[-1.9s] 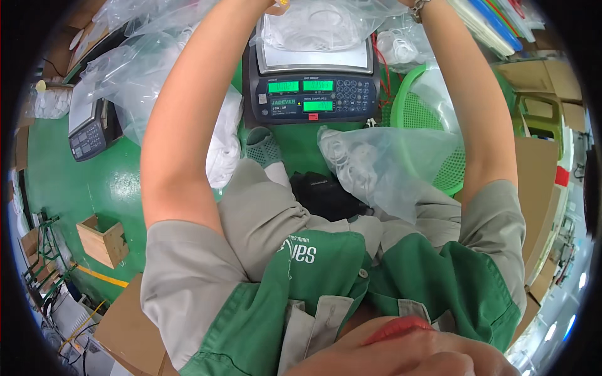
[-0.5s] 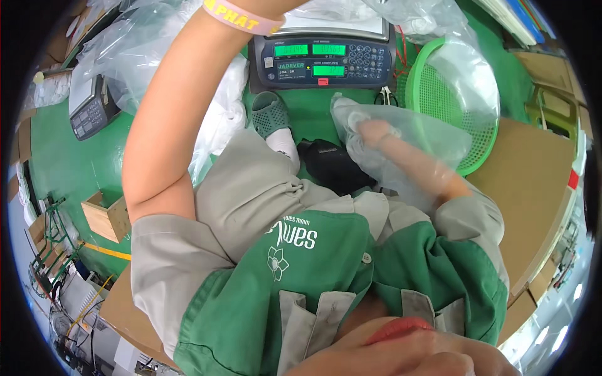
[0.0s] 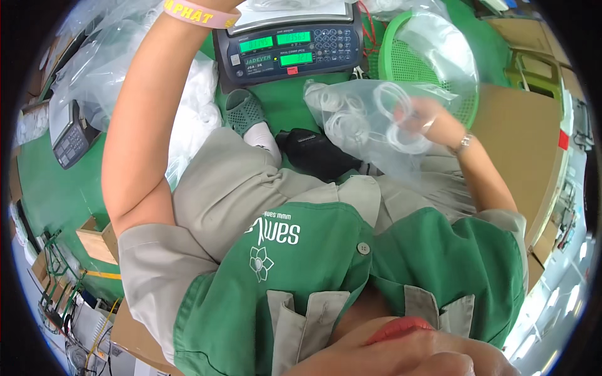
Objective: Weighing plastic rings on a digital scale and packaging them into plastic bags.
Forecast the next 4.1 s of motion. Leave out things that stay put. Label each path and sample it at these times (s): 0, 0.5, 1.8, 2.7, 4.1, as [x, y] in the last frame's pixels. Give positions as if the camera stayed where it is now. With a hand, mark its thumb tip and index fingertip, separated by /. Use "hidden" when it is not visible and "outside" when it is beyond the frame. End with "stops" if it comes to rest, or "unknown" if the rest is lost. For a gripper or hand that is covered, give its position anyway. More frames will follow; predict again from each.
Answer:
clear plastic bag of white rings: [287, 7] outside [274, 1] outside outside
handful of white plastic rings: [401, 118] outside hidden hidden hidden
right hand: [404, 124]/[399, 118] outside [398, 131]/[390, 127] [422, 27]/[421, 35] [448, 133]/[440, 128]

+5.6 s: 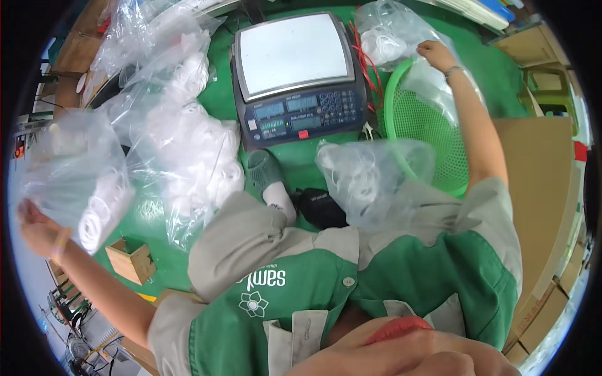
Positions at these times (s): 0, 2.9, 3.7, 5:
clear plastic bag for loose rings: [372, 179] [544, 232] [457, 254] [443, 251]
clear plastic bag with small clump of white rings: [393, 36] [402, 200] [353, 208] [357, 216]
left hand: [25, 218]/[23, 202] [450, 158]/[456, 153] [416, 208]/[413, 205] [409, 206]/[407, 207]
right hand: [416, 49]/[418, 48] [482, 219]/[477, 201] [417, 197]/[408, 198] [484, 289]/[482, 287]

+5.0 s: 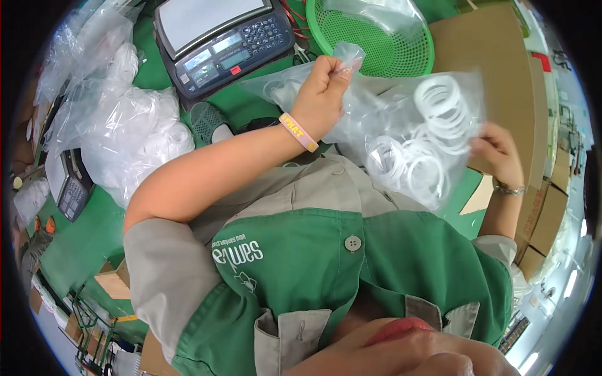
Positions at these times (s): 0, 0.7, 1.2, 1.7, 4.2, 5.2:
clear plastic bag for loose rings: [419, 136] [387, 74] [264, 65] [247, 78] hidden [432, 18]
clear plastic bag with small clump of white rings: [296, 92] [269, 84] [270, 93] [259, 91] outside outside
left hand: [352, 68]/[351, 74] [268, 15]/[264, 21] [252, 29]/[246, 33] [237, 47]/[245, 41] unknown

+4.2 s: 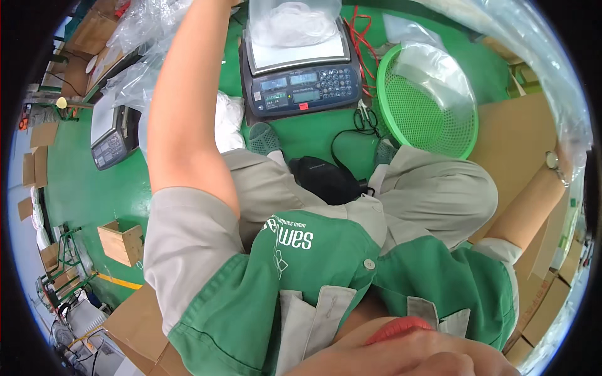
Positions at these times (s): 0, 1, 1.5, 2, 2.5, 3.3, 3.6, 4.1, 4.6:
clear plastic bag for loose rings: [536, 56] [481, 114] [489, 111] [504, 126] [506, 106] [332, 143] [316, 140] stops
clear plastic bag with small clump of white rings: [293, 21] [298, 30] [301, 20] [368, 17] [399, 16] [395, 22] stops
large cardboard box: [517, 155] [517, 155] [517, 155] [517, 155] [517, 155] [516, 189] [524, 205] [508, 187] [507, 180]
bundle of white rings tied with red string: hidden hidden hidden hidden hidden hidden [541, 170] [500, 141] [486, 156]
left hand: outside outside outside outside [405, 25]/[397, 17] [319, 160]/[332, 156] [441, 148]/[466, 135] [490, 162]/[490, 159] [491, 170]/[497, 164]

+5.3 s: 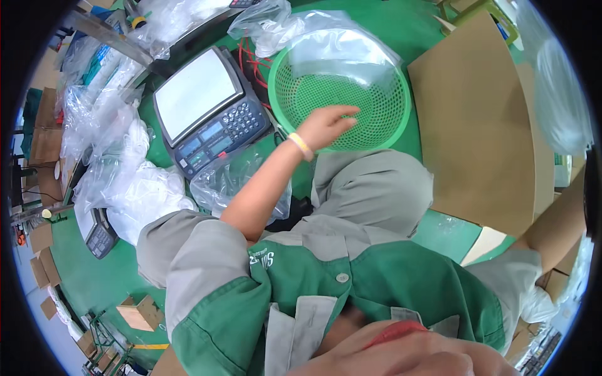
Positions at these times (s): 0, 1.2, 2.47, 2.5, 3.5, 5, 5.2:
bundle of white rings tied with red string: [563, 99] [337, 102] [327, 103] [331, 106] [339, 103] [332, 99] [346, 105]
left hand: [353, 122]/[355, 111] [316, 84]/[337, 103] [340, 126]/[343, 113] [346, 138]/[347, 124] [324, 98]/[340, 101] [315, 84]/[330, 78] [336, 104]/[341, 76]

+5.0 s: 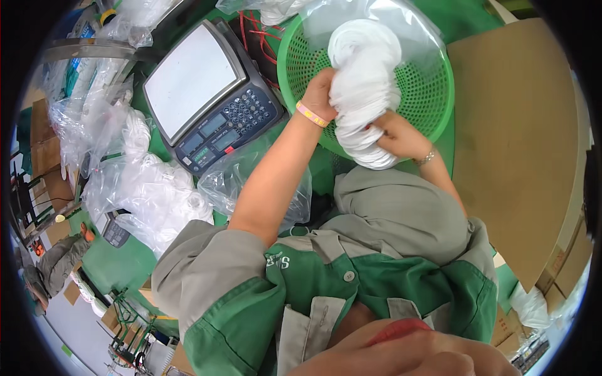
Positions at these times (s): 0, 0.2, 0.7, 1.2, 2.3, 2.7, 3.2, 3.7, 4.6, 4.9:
bundle of white rings tied with red string: [365, 92] [382, 100] [375, 98] [362, 106] [363, 100] [369, 84] [384, 95] [377, 98] [371, 102] [376, 99]
left hand: [343, 72]/[362, 61] [371, 105]/[379, 63] [331, 46]/[372, 58] [373, 141]/[379, 122] [316, 70]/[361, 74] [363, 94]/[370, 75] [363, 85]/[374, 70] [343, 53]/[378, 71] [360, 117]/[371, 111] [357, 121]/[371, 115]
right hand: [386, 138]/[369, 121] [420, 94]/[387, 85] [403, 111]/[390, 94] [398, 91]/[374, 63] [389, 117]/[376, 95] [401, 110]/[389, 77] [413, 91]/[396, 72] [390, 114]/[385, 116] [412, 95]/[407, 91] [388, 102]/[392, 94]

